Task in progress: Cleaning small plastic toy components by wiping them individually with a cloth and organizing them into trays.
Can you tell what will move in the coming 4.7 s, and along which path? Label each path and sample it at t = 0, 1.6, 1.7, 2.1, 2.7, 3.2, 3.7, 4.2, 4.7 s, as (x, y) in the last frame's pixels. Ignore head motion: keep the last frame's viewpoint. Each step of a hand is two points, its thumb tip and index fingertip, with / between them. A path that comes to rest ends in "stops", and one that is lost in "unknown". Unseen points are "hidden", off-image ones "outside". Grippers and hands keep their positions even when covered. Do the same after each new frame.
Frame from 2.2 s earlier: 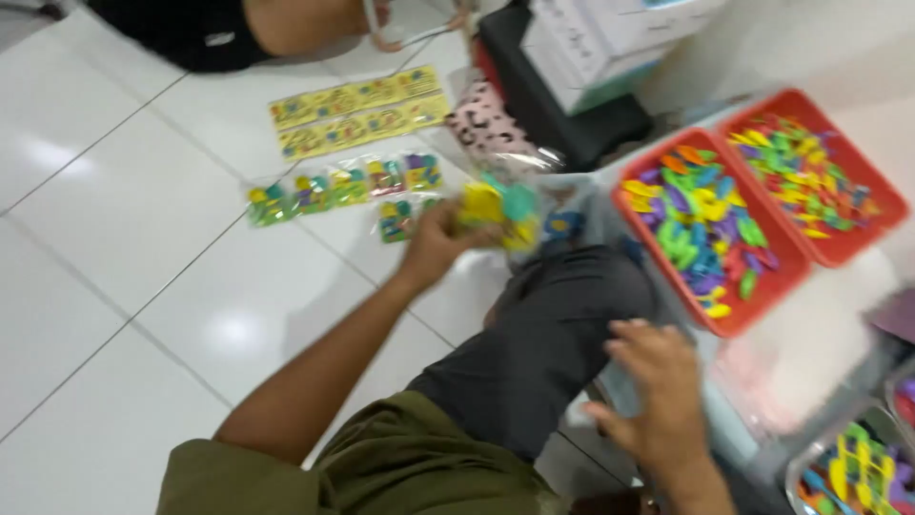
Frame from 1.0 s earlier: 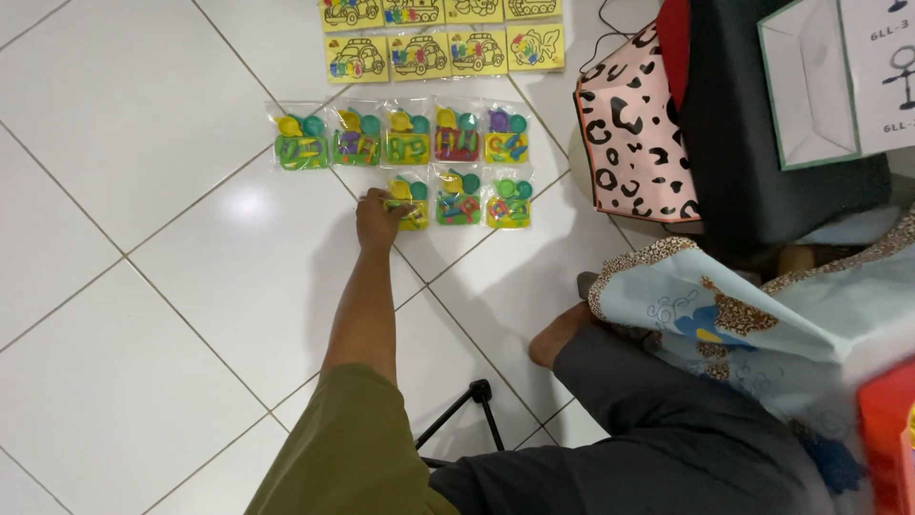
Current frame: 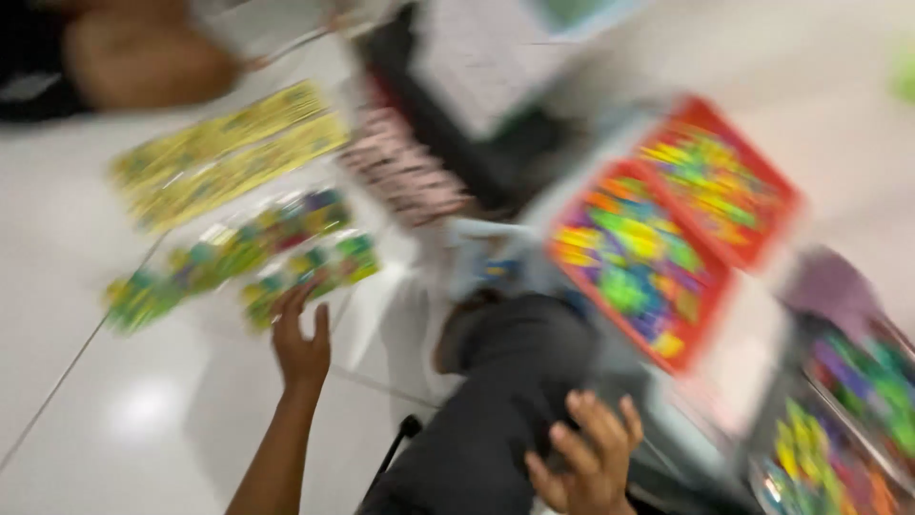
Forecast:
purple and grey wiping cloth: (832, 292) (832, 292) (832, 292) (832, 292) (835, 308) (863, 390) (851, 412) (886, 399) (891, 411)
right hand: (529, 454)/(556, 428) outside outside outside (891, 344)/(895, 336) outside outside outside outside

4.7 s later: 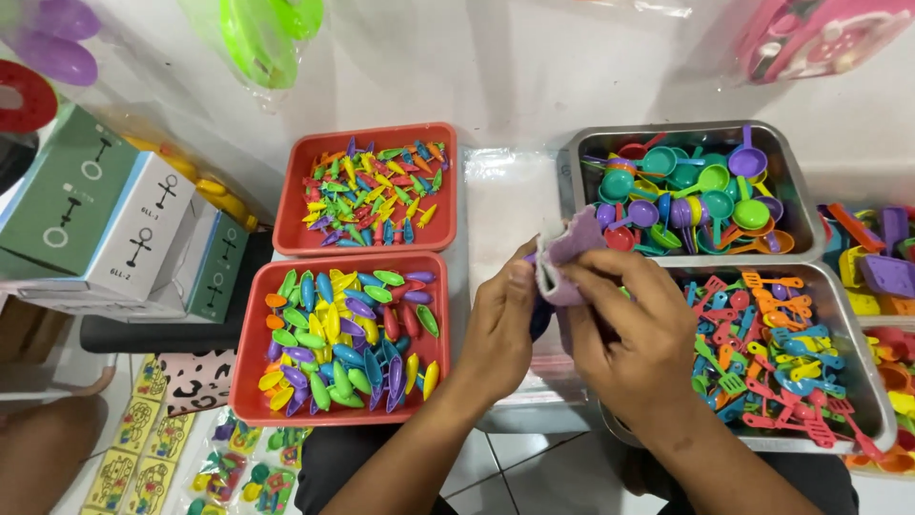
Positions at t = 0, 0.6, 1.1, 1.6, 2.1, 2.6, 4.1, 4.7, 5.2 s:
purple toy stove with blue burners: (539, 308) (516, 273) (461, 259) (486, 277) (506, 267) hidden (530, 339) (538, 321) (467, 275)
purple and grey wiping cloth: (569, 260) (551, 279) (503, 303) (548, 282) (544, 285) (557, 270) (548, 270) (584, 284) (523, 313)
left hand: (522, 268)/(557, 237) (483, 258)/(534, 202) (409, 257)/(466, 192) (439, 258)/(514, 203) (458, 257)/(530, 212) (511, 287)/(551, 340) (494, 252)/(529, 314) (526, 261)/(577, 270) (395, 226)/(461, 207)
right hand: (569, 296)/(564, 270) (551, 321)/(540, 290) (517, 347)/(503, 320) (546, 319)/(531, 287) (536, 327)/(524, 296) (546, 313)/(542, 312) (551, 327)/(532, 282) (557, 284)/(569, 275) (517, 322)/(507, 299)

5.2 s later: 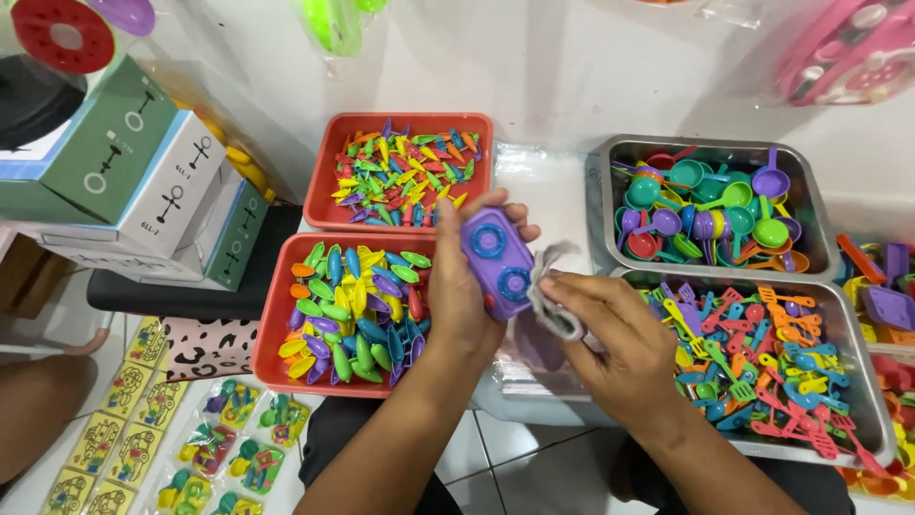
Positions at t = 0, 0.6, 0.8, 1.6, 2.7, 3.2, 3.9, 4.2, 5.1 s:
purple toy stove with blue burners: (499, 262) (579, 248) (564, 245) (547, 234) (562, 263) (550, 212) (534, 226) (543, 241) (518, 244)
purple and grey wiping cloth: (550, 305) (648, 240) (622, 245) (595, 283) (641, 282) (567, 273) (552, 281) (558, 276) (548, 283)
left hand: (434, 205)/(499, 194) (574, 266)/(542, 206) (575, 271)/(531, 230) (557, 242)/(541, 216) (595, 282)/(573, 243) (504, 235)/(551, 184) (485, 229)/(544, 199) (496, 231)/(557, 202) (475, 220)/(525, 183)
right hand: (551, 310)/(543, 287) (644, 278)/(656, 238) (613, 286)/(624, 250) (587, 295)/(580, 283) (661, 253)/(664, 251) (560, 343)/(563, 311) (555, 325)/(530, 279) (580, 303)/(546, 283) (546, 316)/(527, 321)

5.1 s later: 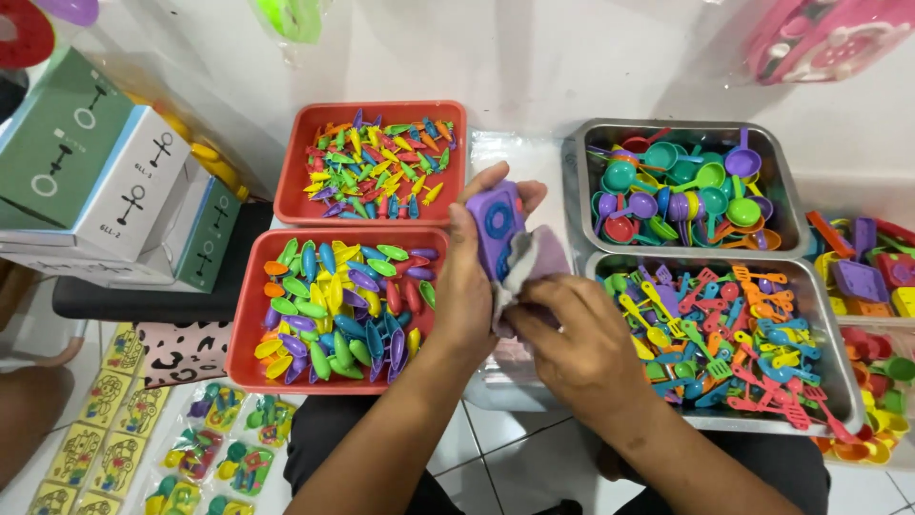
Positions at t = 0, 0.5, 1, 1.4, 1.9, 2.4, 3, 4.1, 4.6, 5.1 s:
purple toy stove with blue burners: (496, 233) (504, 239) (509, 246) (536, 235) (560, 250) (493, 236) (532, 263) hidden (509, 332) (522, 334)
purple and grey wiping cloth: (528, 272) (532, 280) (555, 262) (568, 261) (592, 262) (574, 272) (635, 289) (511, 288) (532, 270) (541, 268)
left hand: (450, 209)/(502, 170) (446, 209)/(509, 169) (459, 226)/(517, 181) (499, 232)/(558, 194) (544, 244)/(599, 205) (524, 220)/(524, 200) (600, 326)/(578, 221) (444, 216)/(524, 178) (466, 220)/(529, 180) (475, 226)/(532, 181)
right hand: (526, 306)/(508, 312) (540, 336)/(516, 305) (571, 315)/(546, 283) (573, 287)/(544, 278) (592, 260)/(579, 253) (610, 267)/(599, 245) (646, 287)/(667, 259) (511, 347)/(509, 273) (524, 339)/(512, 308) (526, 327)/(514, 295)

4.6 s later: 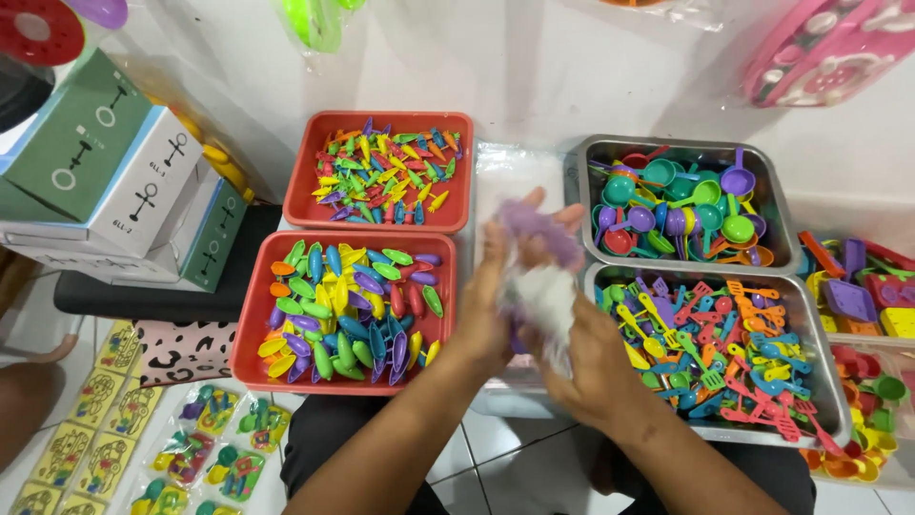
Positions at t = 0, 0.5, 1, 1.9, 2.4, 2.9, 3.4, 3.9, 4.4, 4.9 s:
purple toy stove with blue burners: (516, 336) (529, 338) (472, 242) (527, 266) (550, 277) (518, 253) (514, 247) (550, 233) (555, 239) (565, 236)
purple and grey wiping cloth: (539, 278) (548, 276) (504, 307) (581, 309) (644, 248) (652, 230) (628, 246) (571, 279) (566, 293) (575, 294)
left hand: (479, 226)/(538, 192) (488, 232)/(541, 193) (430, 203)/(496, 175) (503, 214)/(535, 242) (541, 244)/(569, 257) (507, 226)/(535, 228) (501, 225)/(527, 217) (528, 241)/(567, 247) (533, 244)/(569, 263) (535, 253)/(578, 257)
right hand: (529, 344)/(518, 313) (531, 333)/(521, 301) (516, 370)/(494, 313) (561, 320)/(574, 277) (658, 253)/(658, 224) (681, 217)/(672, 211) (648, 238)/(654, 224) (574, 291)/(567, 278) (575, 321)/(577, 303) (570, 332)/(581, 314)

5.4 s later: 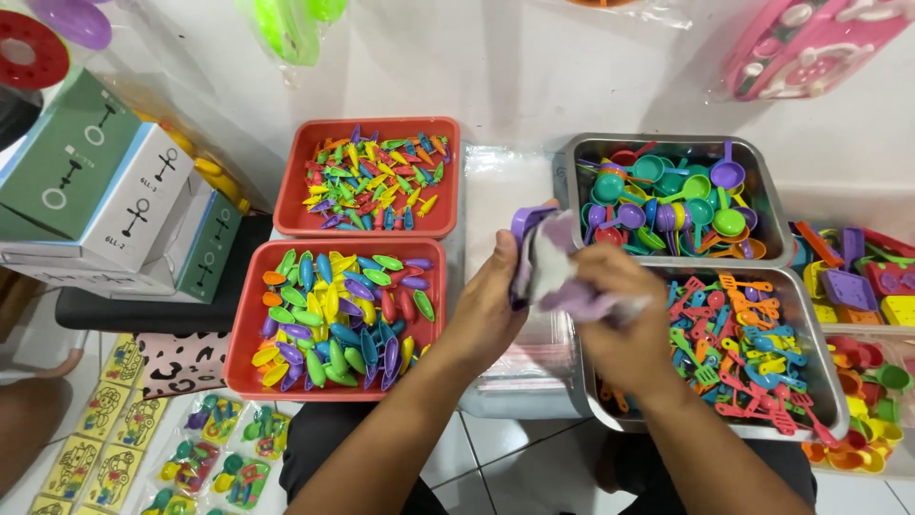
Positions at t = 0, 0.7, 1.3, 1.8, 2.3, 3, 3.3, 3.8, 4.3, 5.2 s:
purple toy stove with blue burners: (525, 236) (531, 243) (536, 295) (541, 296) (553, 233) (537, 235) (533, 227) (511, 237) (516, 245) (535, 227)
purple and grey wiping cloth: (565, 272) (562, 274) (573, 262) (579, 264) (573, 285) (558, 296) (572, 309) (622, 266) (556, 283) (544, 288)
left hand: (497, 228)/(564, 222) (516, 249)/(534, 193) (531, 245)/(563, 211) (537, 244)/(579, 229) (527, 239)/(567, 206) (500, 231)/(544, 184) (511, 252)/(537, 183) (472, 224)/(509, 170) (486, 230)/(530, 188) (500, 232)/(536, 191)
right hand: (566, 294)/(564, 289) (569, 303)/(556, 282) (581, 279)/(576, 266) (580, 295)/(571, 270) (555, 325)/(571, 285) (560, 340)/(553, 292) (556, 323)/(547, 293) (605, 301)/(609, 263) (562, 322)/(539, 269) (533, 335)/(524, 290)

